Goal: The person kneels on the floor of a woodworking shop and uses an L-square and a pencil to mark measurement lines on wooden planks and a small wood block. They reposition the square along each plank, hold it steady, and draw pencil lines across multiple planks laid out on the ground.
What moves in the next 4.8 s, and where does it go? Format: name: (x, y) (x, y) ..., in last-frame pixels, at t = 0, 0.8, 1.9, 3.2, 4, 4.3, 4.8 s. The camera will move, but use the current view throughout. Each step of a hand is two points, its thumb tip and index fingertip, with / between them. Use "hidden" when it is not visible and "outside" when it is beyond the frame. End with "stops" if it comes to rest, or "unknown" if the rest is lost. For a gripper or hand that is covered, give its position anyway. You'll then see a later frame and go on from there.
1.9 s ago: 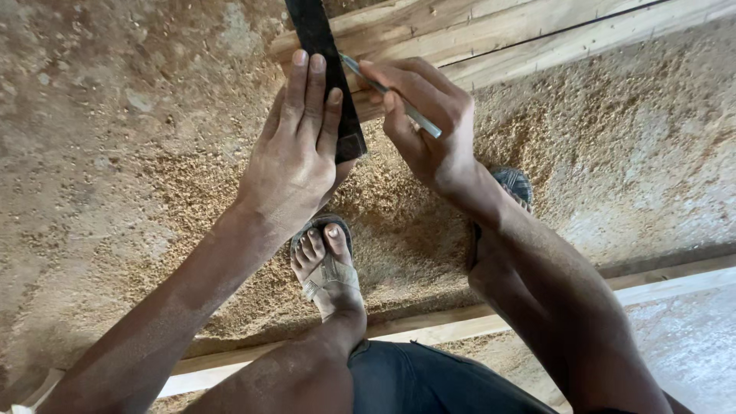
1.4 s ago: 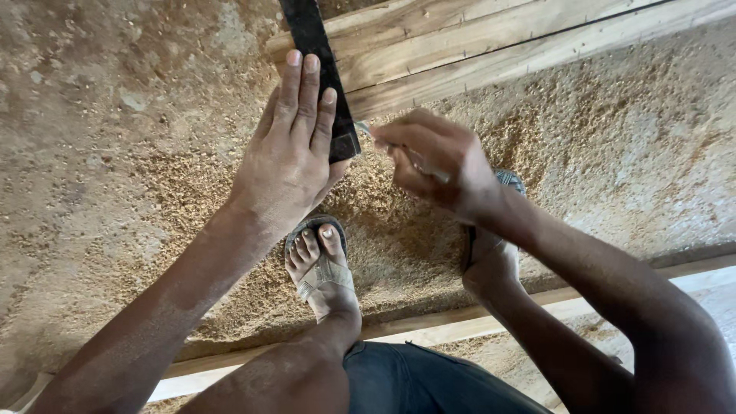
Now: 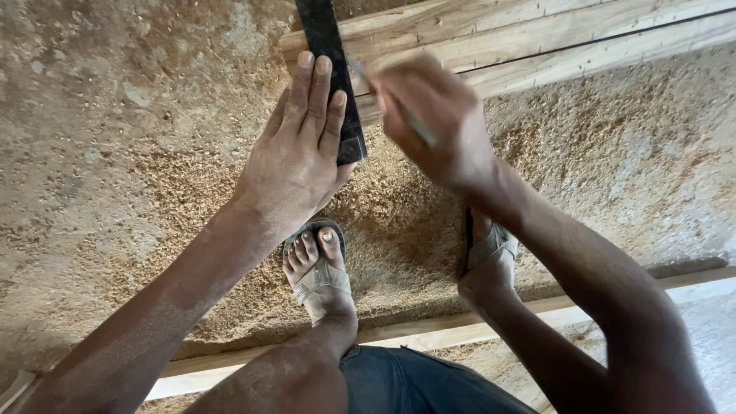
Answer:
black metal L-square: (337, 71) (322, 57) (585, 160) (365, 90) (357, 54) (354, 48) (360, 47)
light blue pencil: (394, 103) (373, 158) (629, 248) (418, 169) (409, 157) (410, 158) (416, 155)
left hand: (355, 160)/(334, 93) (355, 176)/(333, 90) (300, 67)/(276, 13) (398, 161)/(352, 44) (383, 180)/(362, 48) (389, 176)/(363, 47) (398, 168)/(369, 47)
right hand: (387, 97)/(375, 89) (348, 147)/(339, 158) (593, 229)/(575, 237) (397, 162)/(381, 172) (384, 146)/(371, 165) (384, 147)/(371, 166) (391, 143)/(378, 163)

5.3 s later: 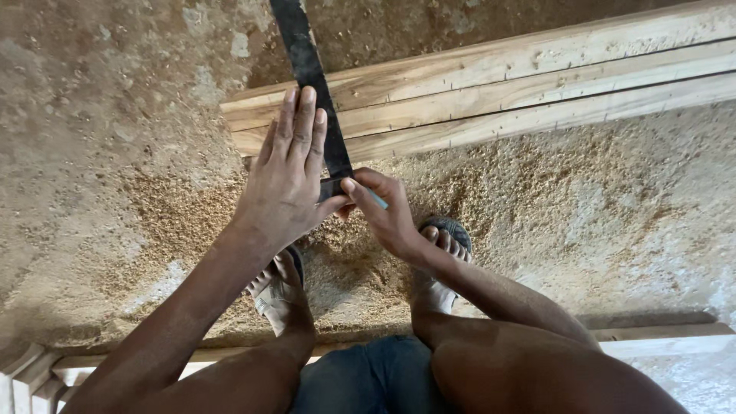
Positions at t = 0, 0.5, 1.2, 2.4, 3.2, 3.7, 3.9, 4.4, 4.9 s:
black metal L-square: (321, 98) (325, 96) (294, 130) (199, 167) stops
light blue pencil: (373, 197) (369, 200) hidden (456, 36) (460, 43) (458, 46) (455, 49) (451, 21) outside
long wooden plank with brown streak: (483, 62) (483, 62) hidden (513, 62) (515, 63) (514, 65) (513, 62) (531, 42) outside
long wooden plank with round knot: (488, 98) (488, 98) hidden (498, 123) (470, 149) (450, 169) (445, 176) (437, 204) (437, 204)
long pale wooden plank: (492, 127) (492, 127) hidden (526, 124) (520, 133) (515, 139) (516, 139) (500, 149) (500, 149)
left hand: (351, 208)/(318, 111) (346, 211)/(317, 113) (318, 207)/(273, 126) (310, 147)/(238, 93) (270, 112)/(248, 72) (258, 118)/(246, 75) (260, 121)/(243, 76) (257, 82)/(238, 36) (251, 21)/outside
right hand: (347, 183)/(337, 199) (343, 186)/(335, 200) (333, 202)/(327, 210) (428, 129)/(423, 55) (434, 125)/(427, 58) (429, 128)/(428, 58) (431, 129)/(429, 55) (427, 121)/(433, 25) outside

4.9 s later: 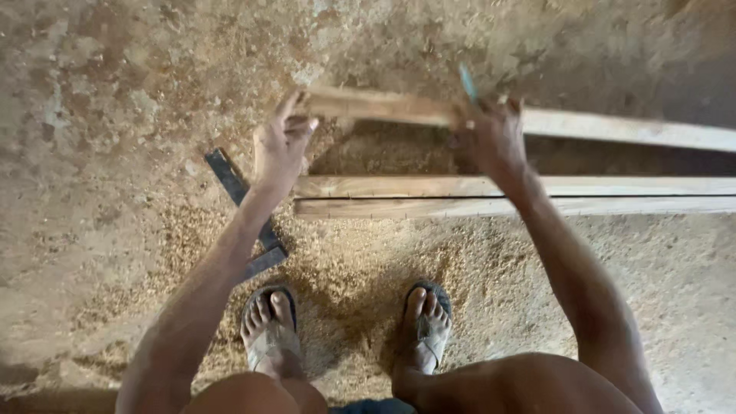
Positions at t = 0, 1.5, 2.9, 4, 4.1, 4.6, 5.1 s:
black metal L-square: (238, 193) (249, 199) (358, 178) (343, 178) stops
light blue pencil: (468, 84) (511, 185) (392, 273) (362, 261) stops
long wooden plank with brown streak: (529, 121) (560, 108) hidden hidden hidden hidden hidden
left hand: (312, 123)/(302, 97) (290, 236)/(269, 205) (344, 242)/(333, 215) (348, 249)/(349, 201) (348, 249)/(351, 199) (342, 247)/(354, 199) (343, 245)/(353, 202)
right hand: (455, 118)/(456, 88) (494, 254)/(474, 195) (378, 301)/(375, 273) (349, 246)/(348, 235) (350, 245)/(350, 233) (344, 244)/(343, 232) (348, 242)/(344, 232)

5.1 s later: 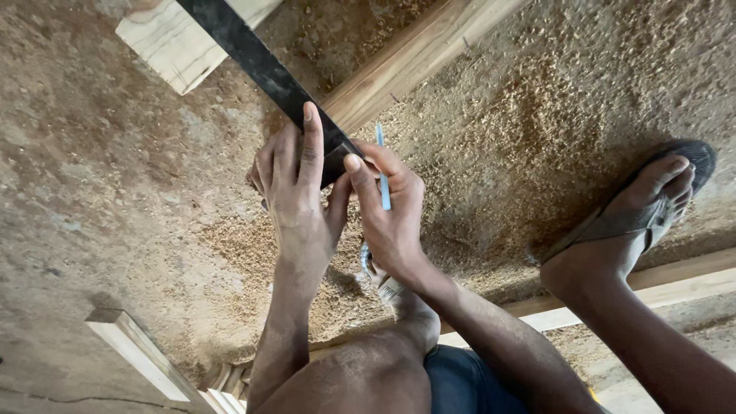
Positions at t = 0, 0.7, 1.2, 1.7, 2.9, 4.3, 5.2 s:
black metal L-square: (282, 90) (287, 75) (294, 70) (300, 77) (341, 47) (344, 42) outside
light blue pencil: (383, 170) (413, 190) (395, 147) (410, 170) (450, 146) (503, 140) (558, 75)
left hand: (352, 166)/(310, 111) (366, 167)/(316, 104) (368, 163)/(319, 97) (370, 164)/(319, 100) (403, 141)/(357, 64) (409, 139)/(361, 63) (466, 92)/outside
right hand: (351, 162)/(344, 147) (410, 186)/(382, 154) (385, 138)/(371, 119) (406, 157)/(391, 146) (435, 138)/(421, 120) (475, 118)/(474, 116) (536, 52)/(537, 49)

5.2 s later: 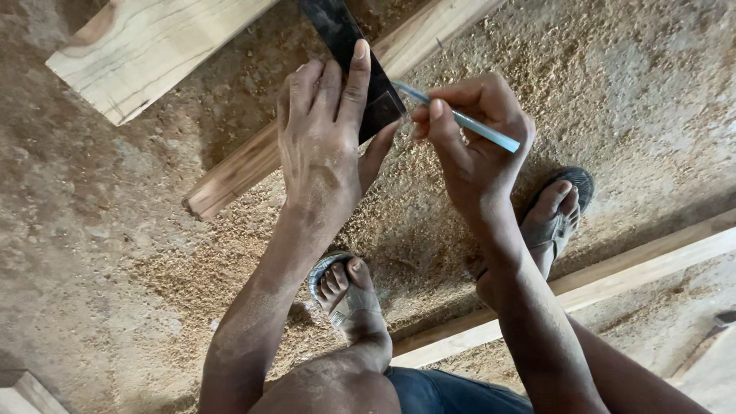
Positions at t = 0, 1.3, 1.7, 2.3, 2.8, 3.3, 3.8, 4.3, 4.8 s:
black metal L-square: (347, 48) (343, 47) (337, 43) (331, 37) outside outside outside outside outside
light blue pencil: (458, 117) (446, 99) (443, 99) (547, 149) outside (513, 30) (478, 45) (483, 44) (493, 123)
left hand: (392, 130)/(358, 48) (388, 131)/(352, 50) (387, 135)/(353, 53) (393, 134)/(351, 56) (397, 112)/(364, 27) (407, 97)/(382, 1) (401, 108)/(378, 14) (405, 115)/(380, 17) (406, 120)/(376, 20)
right hand: (439, 99)/(440, 97) (428, 81)/(427, 80) (425, 77)/(425, 78) (516, 145)/(523, 152) outside (494, 28)/(488, 22) (455, 39)/(455, 36) (458, 39)/(458, 23) (469, 116)/(469, 122)

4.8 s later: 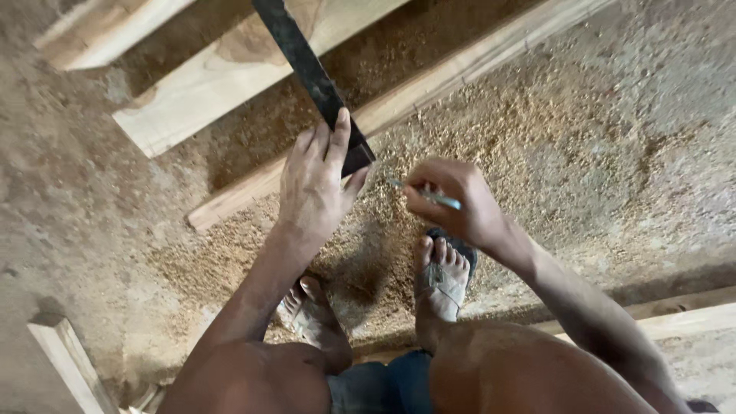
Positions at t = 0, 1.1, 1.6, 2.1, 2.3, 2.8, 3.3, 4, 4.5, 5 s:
black metal L-square: (319, 87) (350, 49) (362, 52) (363, 53) (358, 47) (398, 29) (411, 23) (407, 25) stops
light blue pencil: (425, 194) (476, 150) (470, 142) (447, 131) (469, 182) (511, 134) (507, 103) (507, 100) (497, 93) (503, 141)
left hand: (367, 179)/(339, 111) (399, 156)/(382, 83) (403, 154)/(389, 79) (403, 153)/(389, 79) (406, 156)/(388, 79) (435, 134)/(421, 56) (444, 127)/(433, 42) (440, 130)/(431, 48) stops
right hand: (406, 187)/(408, 191) (465, 134)/(462, 130) (456, 126)/(455, 123) (437, 125)/(435, 123) (451, 166)/(447, 168) (498, 114)/(498, 113) (492, 85)/(491, 82) (495, 80)/(492, 79) (484, 76)/(483, 77) (491, 119)/(486, 127)

